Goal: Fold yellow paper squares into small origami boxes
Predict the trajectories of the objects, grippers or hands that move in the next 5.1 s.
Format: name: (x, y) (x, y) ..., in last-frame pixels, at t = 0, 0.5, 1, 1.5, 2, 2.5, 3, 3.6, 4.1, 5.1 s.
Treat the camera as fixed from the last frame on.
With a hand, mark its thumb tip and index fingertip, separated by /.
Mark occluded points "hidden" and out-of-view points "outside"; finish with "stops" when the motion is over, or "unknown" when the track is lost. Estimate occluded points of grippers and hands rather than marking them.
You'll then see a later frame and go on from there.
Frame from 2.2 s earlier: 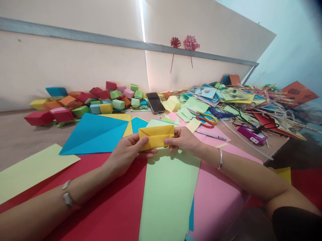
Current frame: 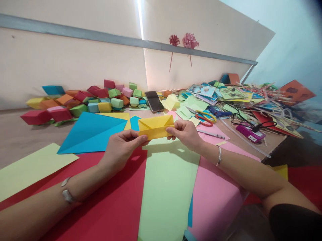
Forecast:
folded yellow origami paper: (156, 127) (157, 130) (157, 134) (156, 136) (157, 135) (149, 139) (143, 144) (148, 152) (151, 154) (157, 162)
left hand: (150, 135)/(143, 138) (152, 137)/(144, 131) (152, 136)/(149, 136) (145, 135)/(144, 133) (151, 136)/(147, 136) (153, 143)/(149, 124) (147, 143)/(155, 138) (156, 154)/(163, 146) (159, 157)/(165, 152) (154, 162)/(163, 160)
right hand: (165, 128)/(174, 133) (164, 131)/(173, 136) (164, 134)/(164, 131) (171, 135)/(164, 132) (168, 136)/(164, 129) (156, 151)/(158, 150) (162, 142)/(157, 140) (160, 150)/(149, 150) (161, 151)/(151, 152) (162, 160)/(162, 161)

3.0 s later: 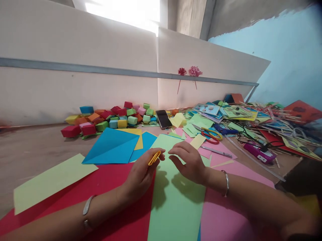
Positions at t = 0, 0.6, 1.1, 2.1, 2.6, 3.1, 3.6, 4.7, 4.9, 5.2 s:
folded yellow origami paper: (154, 158) (159, 166) (162, 168) (166, 176) (164, 168) (166, 169) (167, 164) (168, 167) (171, 170) (171, 169)
left hand: (158, 157)/(164, 153) (166, 168)/(171, 161) (168, 171)/(173, 167) (163, 176)/(171, 175) (153, 174)/(165, 169) (165, 174)/(169, 175) (165, 169)/(169, 169) (167, 172)/(165, 177) (168, 174)/(167, 181) (166, 173)/(169, 177)
right hand: (171, 157)/(167, 155) (170, 165)/(160, 163) (170, 166)/(162, 166) (171, 174)/(171, 176) (168, 168)/(169, 169) (168, 175)/(174, 170) (171, 166)/(175, 167) (172, 167)/(173, 171) (172, 170)/(174, 175) (172, 173)/(175, 171)

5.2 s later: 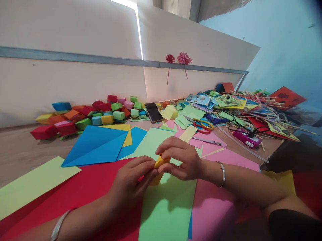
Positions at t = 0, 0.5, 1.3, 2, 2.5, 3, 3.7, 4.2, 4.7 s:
folded yellow origami paper: (159, 164) (159, 157) (159, 171) (156, 181) (155, 179) (164, 199) (156, 160) (148, 150) (151, 155)
left hand: (156, 168)/(159, 171) (152, 160)/(154, 162) (156, 169)/(159, 174) (158, 171)/(155, 177) (153, 167)/(152, 173) (155, 163)/(152, 172) (153, 158)/(153, 160) (154, 152)/(163, 149) (144, 155)/(152, 141)
right hand: (159, 169)/(163, 165) (160, 165)/(166, 161) (160, 163)/(163, 156) (154, 175)/(160, 171) (153, 171)/(162, 174) (152, 165)/(172, 170) (159, 158)/(160, 162) (157, 163)/(164, 169) (164, 157)/(160, 157)

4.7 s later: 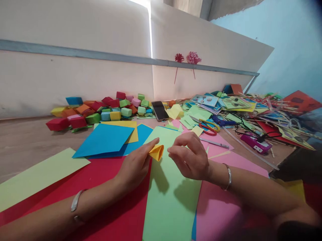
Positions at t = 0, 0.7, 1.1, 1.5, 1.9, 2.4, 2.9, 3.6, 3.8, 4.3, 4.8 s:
folded yellow origami paper: (157, 153) (162, 156) (166, 157) (165, 156) (165, 154) (165, 155) (164, 157) (165, 152) (163, 149) (165, 152) (166, 160)
left hand: (151, 152)/(159, 140) (152, 155)/(162, 143) (158, 158)/(167, 151) (163, 159)/(168, 151) (163, 157)/(168, 155) (165, 160)/(170, 155) (167, 158)/(170, 156) (164, 157)/(166, 156) (161, 155)/(163, 151) (162, 159)/(164, 151) (160, 162)/(166, 162)
right hand: (172, 155)/(168, 155) (169, 153)/(172, 158) (173, 148)/(177, 157) (170, 151)/(170, 155) (165, 157)/(169, 153) (165, 154)/(172, 156) (166, 152)/(175, 155) (167, 161)/(173, 142) (168, 155)/(175, 144) (171, 150)/(174, 155) (165, 160)/(166, 154)

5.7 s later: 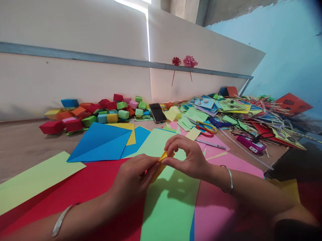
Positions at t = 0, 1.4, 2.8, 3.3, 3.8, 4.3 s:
folded yellow origami paper: (160, 165) (163, 151) (159, 151) (155, 165) (157, 162) (161, 159)
left hand: (158, 163)/(161, 166) (155, 154)/(158, 153) (152, 152)/(149, 160) (160, 159)/(156, 166) (160, 157)/(152, 162) (156, 156)/(150, 160)
right hand: (161, 160)/(171, 159) (171, 144)/(166, 146) (173, 141)/(170, 136) (161, 161)/(164, 156) (155, 171)/(161, 170) (165, 156)/(167, 160)

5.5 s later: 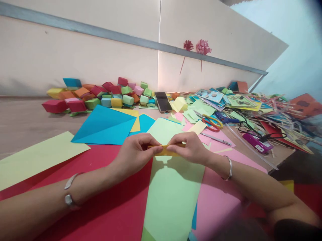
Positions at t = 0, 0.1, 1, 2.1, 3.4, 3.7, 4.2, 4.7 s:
folded yellow origami paper: (165, 150) (166, 147) (170, 149) (172, 136) (156, 147) (154, 149) (153, 142) (163, 145)
left hand: (163, 147)/(159, 152) (162, 144)/(158, 149) (163, 144)/(159, 150) (163, 143)/(163, 131) (167, 143)/(162, 142) (164, 142)/(162, 140) (158, 139)/(157, 135) (154, 142)/(154, 129)
right hand: (168, 147)/(170, 152) (172, 141)/(173, 145) (174, 142)/(175, 145) (175, 133)/(175, 134) (169, 143)/(157, 134) (167, 145)/(158, 144) (170, 146)/(169, 150) (173, 147)/(177, 153)

